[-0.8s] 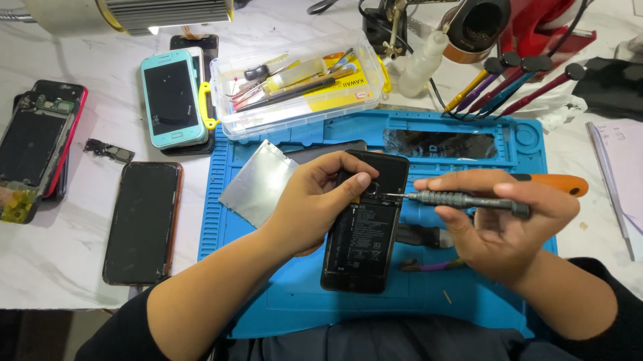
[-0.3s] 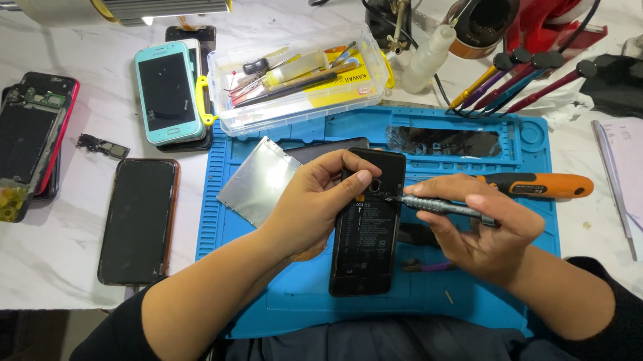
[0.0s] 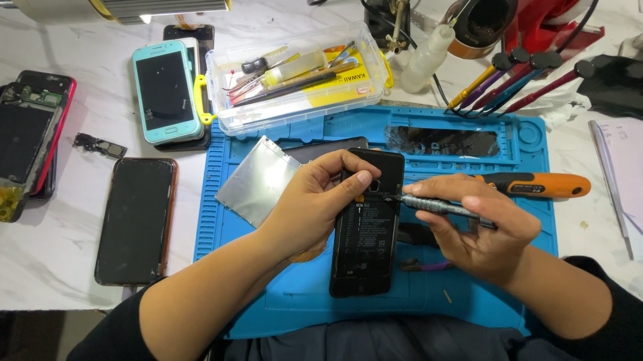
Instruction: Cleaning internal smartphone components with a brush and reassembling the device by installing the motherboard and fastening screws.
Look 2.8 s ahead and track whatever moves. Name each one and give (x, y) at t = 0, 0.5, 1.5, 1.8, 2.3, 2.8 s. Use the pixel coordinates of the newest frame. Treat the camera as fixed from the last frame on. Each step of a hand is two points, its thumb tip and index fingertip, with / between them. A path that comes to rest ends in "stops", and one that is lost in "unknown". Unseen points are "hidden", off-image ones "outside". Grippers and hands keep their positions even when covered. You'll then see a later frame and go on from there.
gray metal precision screwdriver: (440, 207) (424, 205) (435, 219) (436, 218) (437, 215) (454, 209)
left hand: (370, 175)/(375, 178) (368, 173)/(370, 178) (376, 187)/(378, 190) (372, 183)/(375, 186) (370, 183)/(373, 185) (364, 177)/(368, 179)
right hand: (423, 217)/(465, 193) (418, 221)/(440, 205) (427, 229)/(451, 235) (433, 227)/(453, 239) (416, 230)/(457, 217) (435, 218)/(489, 217)

